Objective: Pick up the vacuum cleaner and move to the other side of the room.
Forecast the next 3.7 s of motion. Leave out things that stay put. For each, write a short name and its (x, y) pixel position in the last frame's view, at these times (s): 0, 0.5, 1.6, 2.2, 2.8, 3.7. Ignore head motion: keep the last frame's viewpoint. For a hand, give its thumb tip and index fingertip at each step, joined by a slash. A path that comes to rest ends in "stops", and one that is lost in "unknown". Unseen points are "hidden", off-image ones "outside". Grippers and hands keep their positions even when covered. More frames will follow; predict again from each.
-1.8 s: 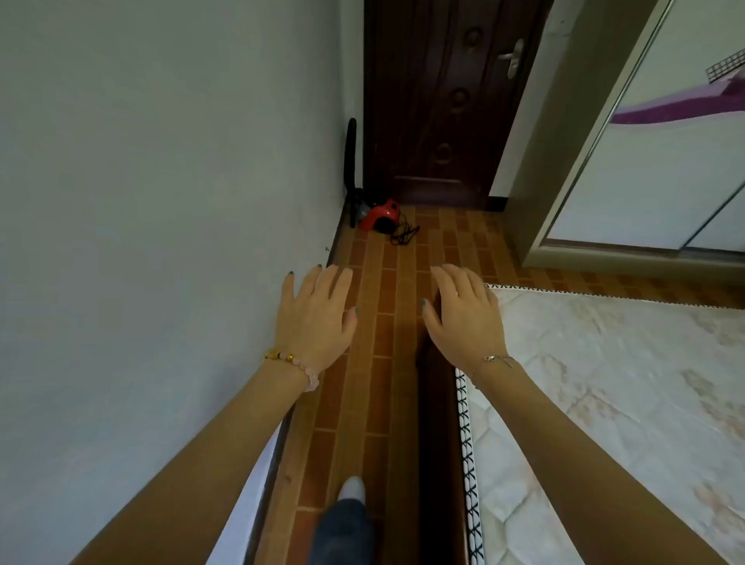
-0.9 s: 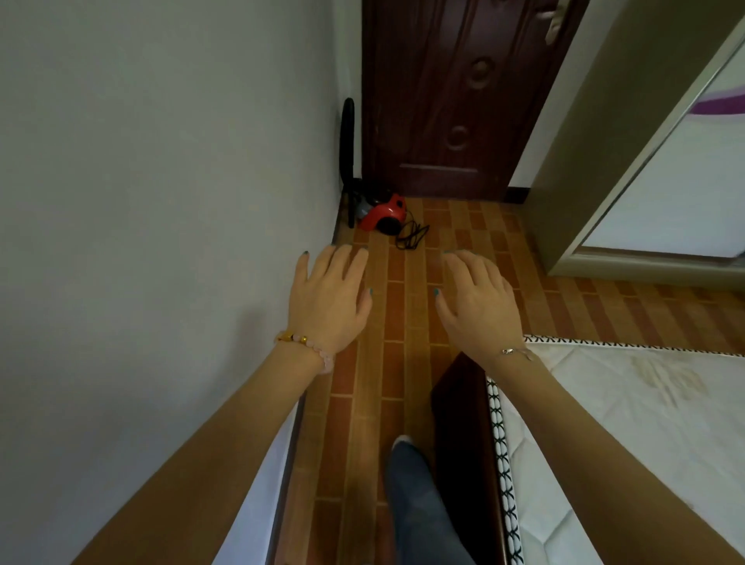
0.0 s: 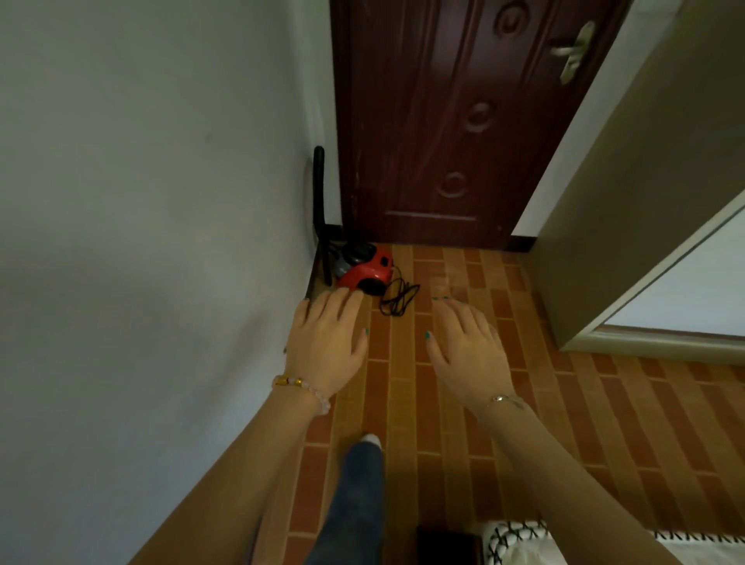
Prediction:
left hand: (361, 328)/(355, 301) (375, 207)/(371, 199) (377, 193)/(363, 193) (375, 214)/(365, 210) (400, 282)/(393, 277) (406, 314)/(395, 309)
right hand: (429, 332)/(435, 305) (423, 211)/(425, 202) (408, 173)/(402, 168) (400, 202)/(395, 198) (414, 269)/(413, 271) (410, 296)/(408, 301)

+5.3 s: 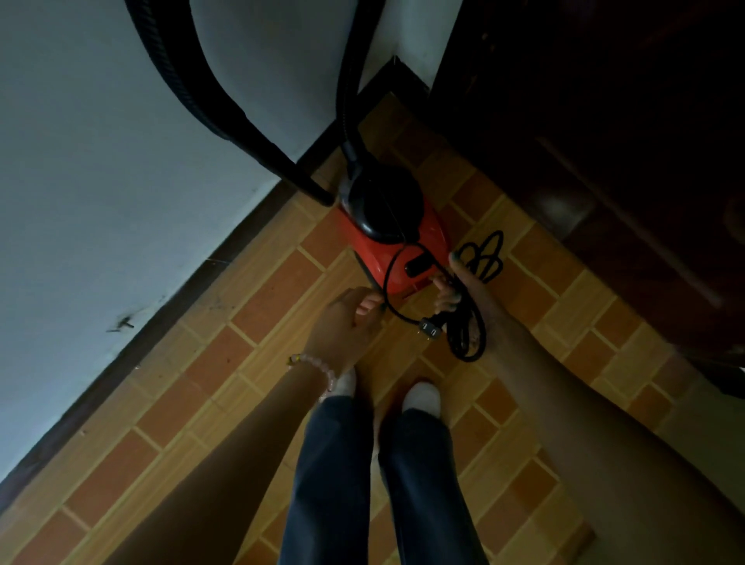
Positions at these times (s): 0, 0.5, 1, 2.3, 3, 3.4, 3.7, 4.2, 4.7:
red and black vacuum cleaner: (392, 227) (392, 227) (392, 227) (392, 227) (383, 230) (385, 233) (396, 256) (449, 332) (472, 461)
black vacuum hose with nozzle: (192, 79) (192, 79) (192, 79) (178, 65) (195, 58) (199, 55) (194, 34) hidden hidden
black power cord with plug: hidden (452, 312) (450, 296) (424, 217) (443, 249) (390, 205) (402, 215) (475, 283) hidden
left hand: (378, 302)/(384, 293) (398, 307)/(404, 299) (420, 288)/(418, 256) (278, 167)/(241, 140) (276, 153)/(258, 140) (279, 150)/(268, 136) (267, 172)/(248, 148) (140, 255)/(80, 201) unknown

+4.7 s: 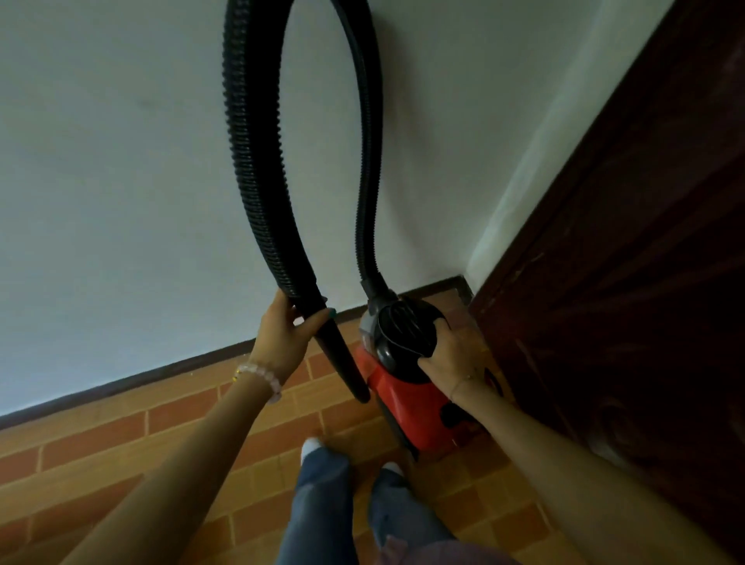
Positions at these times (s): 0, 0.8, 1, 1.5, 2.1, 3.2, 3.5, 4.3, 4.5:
red and black vacuum cleaner: (413, 375) (205, 412) (135, 431) (20, 433) outside outside outside outside outside
black vacuum hose with nozzle: (256, 128) outside outside outside hidden hidden hidden hidden hidden
black power cord with plug: (410, 330) (136, 369) (41, 392) outside outside outside outside outside outside
left hand: (327, 313)/(316, 292) outside outside outside outside outside unknown
right hand: (422, 356)/(428, 332) (162, 386)/(161, 351) (73, 409)/(71, 370) outside outside outside outside outside outside

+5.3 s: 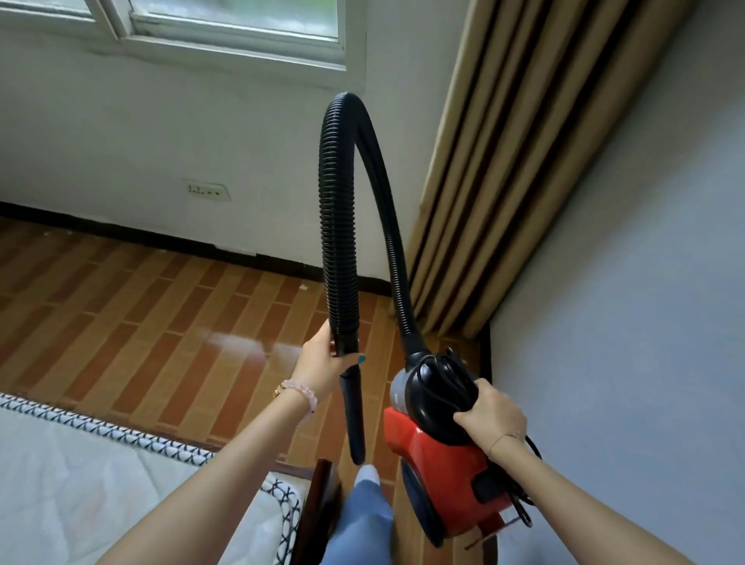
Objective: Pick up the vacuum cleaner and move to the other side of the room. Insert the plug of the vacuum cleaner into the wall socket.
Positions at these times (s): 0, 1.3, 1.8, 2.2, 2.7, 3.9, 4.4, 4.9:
red and black vacuum cleaner: (448, 443) (289, 264) (222, 253) (200, 250) (204, 274) (211, 283) stops
black vacuum hose with nozzle: (336, 192) (59, 204) (27, 206) (19, 224) (16, 267) (92, 259) (66, 296) (73, 251)
black power cord with plug: (452, 382) (261, 221) (193, 211) (176, 213) (186, 249) (202, 260) (205, 243) (215, 242)
left hand: (362, 353)/(354, 330) (188, 220)/(172, 214) (104, 206)/(93, 202) (86, 206)/(78, 206) (103, 242)/(96, 242) (127, 244)/(115, 244) (147, 258)/(142, 263) (192, 259)/(198, 262)
right hand: (457, 409)/(468, 385) (278, 230)/(277, 222) (204, 219)/(208, 211) (183, 222)/(187, 214) (193, 253)/(196, 246) (206, 262)/(208, 261) (199, 240)/(199, 242) (212, 236)/(208, 237)

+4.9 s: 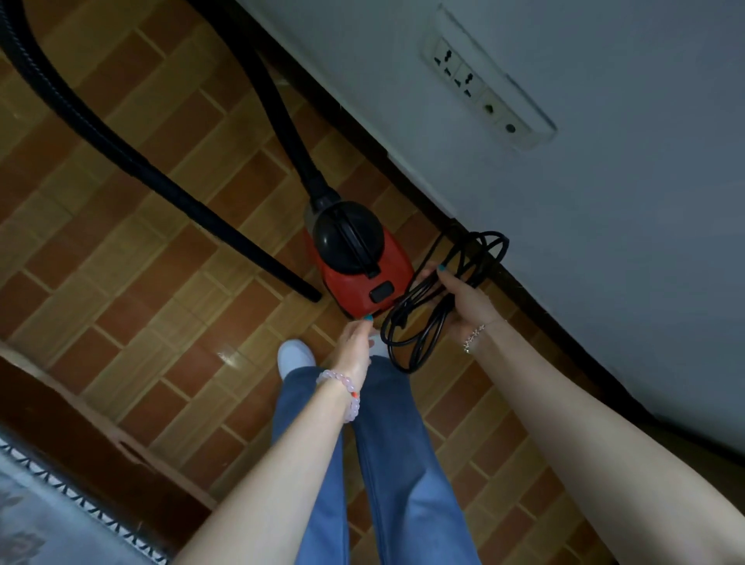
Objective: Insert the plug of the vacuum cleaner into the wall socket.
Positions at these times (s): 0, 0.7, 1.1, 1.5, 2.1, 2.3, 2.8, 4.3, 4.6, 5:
black power cord with plug: (436, 297) (444, 295) (455, 308) (465, 302) (424, 284) (390, 282) (272, 227) (415, 198) (402, 206) (385, 199)
left hand: (369, 319)/(377, 318) (416, 300)/(420, 302) (403, 341)/(396, 321) (406, 324)/(412, 294) (372, 289)/(370, 281) (343, 267)/(337, 264) (172, 78)/(168, 103) (371, 281)/(380, 284) (332, 252)/(339, 254) (305, 225)/(321, 232)
right hand: (435, 270)/(425, 266) (442, 269)/(433, 272) (466, 268)/(445, 272) (468, 266)/(447, 269) (440, 273)/(426, 274) (429, 284)/(420, 276) (432, 251)/(403, 189) (450, 128)/(443, 101) (451, 151)/(444, 138) (438, 146)/(419, 138)

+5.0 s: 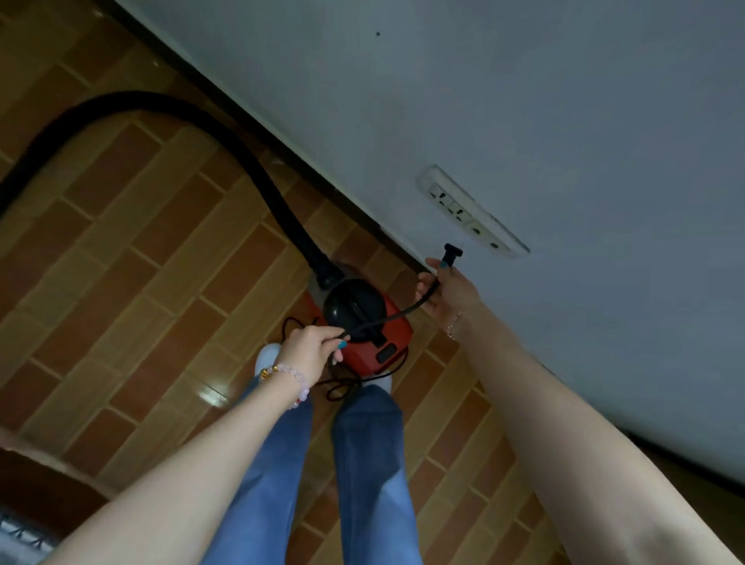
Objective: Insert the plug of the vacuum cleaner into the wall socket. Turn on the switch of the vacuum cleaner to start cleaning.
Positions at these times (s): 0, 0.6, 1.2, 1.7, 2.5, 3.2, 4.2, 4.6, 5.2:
black power cord with plug: (402, 313) (396, 289) (394, 284) (396, 280) (404, 277) (404, 278) (385, 288) (299, 337) (136, 440)
left hand: (336, 338)/(349, 341) (339, 299)/(352, 297) (334, 296)/(344, 292) (334, 292)/(344, 286) (342, 286)/(353, 282) (344, 295)/(354, 290) (304, 339)/(321, 324) (251, 377)/(265, 369) outside
right hand: (440, 267)/(426, 264) (435, 249)/(423, 239) (436, 239)/(423, 232) (442, 229)/(437, 226) (445, 219)/(444, 221) (445, 217)/(437, 216) (403, 301)/(398, 296) (370, 333)/(362, 327) (91, 311)/(80, 311)

